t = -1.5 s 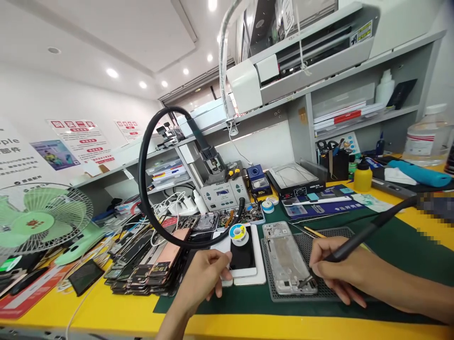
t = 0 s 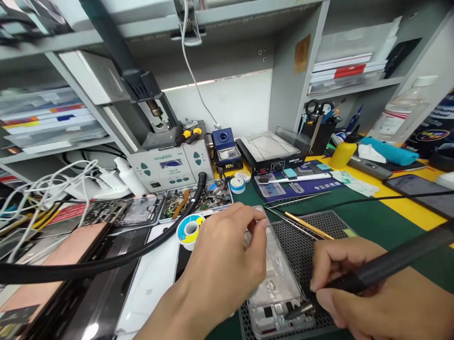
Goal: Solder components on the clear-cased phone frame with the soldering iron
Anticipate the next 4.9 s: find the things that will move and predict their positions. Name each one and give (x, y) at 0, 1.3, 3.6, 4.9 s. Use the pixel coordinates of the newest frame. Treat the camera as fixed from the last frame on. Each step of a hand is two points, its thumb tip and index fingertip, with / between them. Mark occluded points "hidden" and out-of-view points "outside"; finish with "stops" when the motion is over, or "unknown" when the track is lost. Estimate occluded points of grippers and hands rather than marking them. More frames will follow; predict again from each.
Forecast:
black soldering iron: (372, 273) (373, 276) (381, 305) (353, 271)
left hand: (262, 222)/(270, 229) (248, 222)/(258, 229) (253, 226)/(262, 233) (253, 227)/(262, 231)
right hand: (306, 300)/(315, 294) (328, 316)/(325, 296) (330, 320)/(337, 313) (312, 303)/(321, 291)

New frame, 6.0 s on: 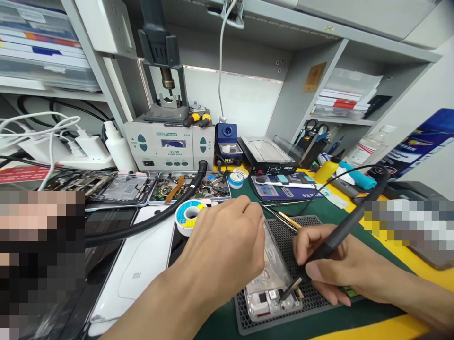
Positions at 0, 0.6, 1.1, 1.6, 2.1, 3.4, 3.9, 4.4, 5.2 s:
black soldering iron: (332, 242) (329, 264) (325, 260) (327, 261) (325, 258) (314, 233) (319, 232) stops
right hand: (300, 269)/(302, 265) (309, 292)/(307, 274) (317, 293)/(304, 272) (319, 293)/(308, 274) (303, 283)/(306, 272) (292, 273)/(300, 266) (292, 274)/(305, 265) (290, 269)/(304, 260) (289, 264)/(306, 259)

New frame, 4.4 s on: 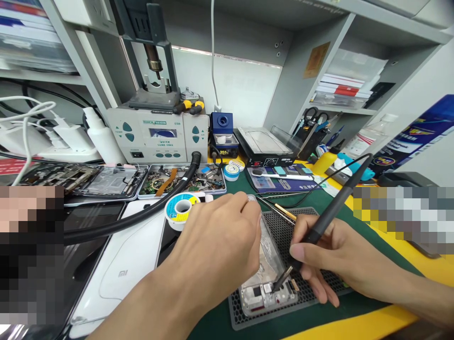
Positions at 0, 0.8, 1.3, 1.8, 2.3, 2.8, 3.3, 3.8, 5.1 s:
left hand: (247, 216)/(254, 220) (248, 216)/(253, 221) (242, 237)/(247, 248) (245, 239)/(252, 245) (245, 240)/(252, 246) (246, 241)/(251, 245) (245, 241)/(249, 250) stops

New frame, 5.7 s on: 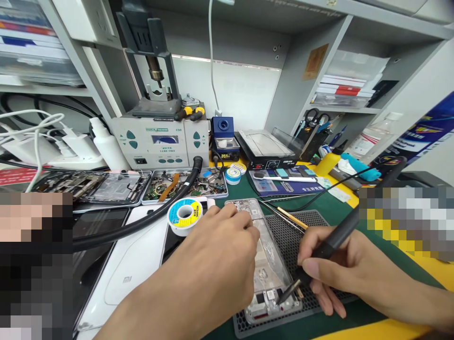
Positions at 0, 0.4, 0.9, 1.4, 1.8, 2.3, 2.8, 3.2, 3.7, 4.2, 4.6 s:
black soldering iron: (334, 240) (333, 240) (331, 236) (333, 236) (332, 236) (330, 238) (330, 242) (330, 245) (330, 229) (336, 222) (331, 249)
left hand: (250, 247)/(251, 257) (250, 246)/(252, 255) (250, 247)/(252, 253) (249, 249)/(253, 253) (248, 248)/(253, 253) (250, 248)/(251, 257) (250, 249)/(250, 260) (251, 249)/(251, 260) (245, 241)/(249, 255) (246, 231)/(253, 247) (238, 220)/(245, 230)
right hand: (296, 280)/(306, 267) (294, 281)/(305, 268) (295, 276)/(304, 267) (293, 277)/(304, 266) (293, 278)/(305, 267) (302, 256)/(302, 257) (314, 268)/(307, 261) (319, 276)/(311, 264) (302, 243)/(303, 245) (298, 239)/(312, 240) (300, 253)/(289, 257)

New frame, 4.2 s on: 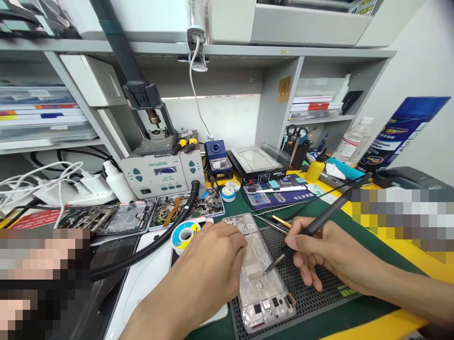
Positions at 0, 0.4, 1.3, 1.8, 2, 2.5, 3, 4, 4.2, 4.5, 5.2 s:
black soldering iron: (312, 229) (310, 254) (304, 259) (305, 261) (307, 264) (306, 274) (306, 268) (295, 250) (294, 249) (297, 248) (343, 283)
left hand: (240, 246)/(249, 260) (231, 236)/(240, 244) (222, 226)/(229, 232) (225, 227)/(227, 237) (226, 228)/(229, 237) (226, 229)/(227, 240) (226, 229)/(227, 241) (226, 233)/(226, 241) (225, 234)/(226, 243) (225, 233)/(225, 242) (230, 240)/(228, 247)
right hand: (282, 247)/(297, 248) (283, 261)/(279, 266) (272, 267)/(272, 266) (272, 270)/(269, 269) (273, 271)/(270, 270) (276, 280)/(270, 278) (280, 272)/(276, 265) (274, 257)/(274, 257) (274, 265)/(278, 255) (280, 247)/(283, 257) (329, 272)/(330, 283)

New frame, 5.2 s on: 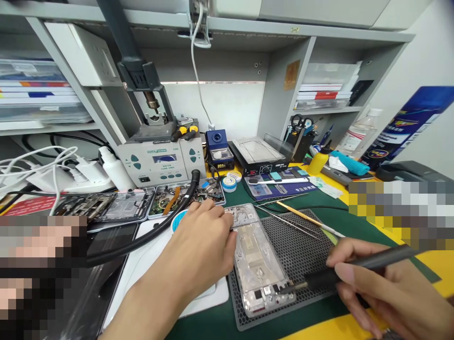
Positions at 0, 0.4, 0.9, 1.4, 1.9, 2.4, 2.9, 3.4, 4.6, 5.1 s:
black soldering iron: (348, 271) (360, 276) (330, 250) (326, 258) (326, 257) (327, 258) (321, 257) stops
left hand: (231, 229)/(229, 236) (233, 251)/(231, 245) (234, 277)/(243, 245) (233, 287)/(239, 249) (233, 284)/(241, 246) (233, 281)/(244, 247) (234, 285)/(243, 255) (233, 282)/(241, 252) (228, 287)/(239, 243) (227, 283)/(239, 244)
right hand: (334, 260)/(332, 271) (342, 267)/(337, 275) (322, 234)/(325, 268) (314, 245)/(330, 286) (314, 244)/(316, 267) (314, 245)/(311, 264) (310, 244)/(309, 262) (312, 245)/(308, 262) stops

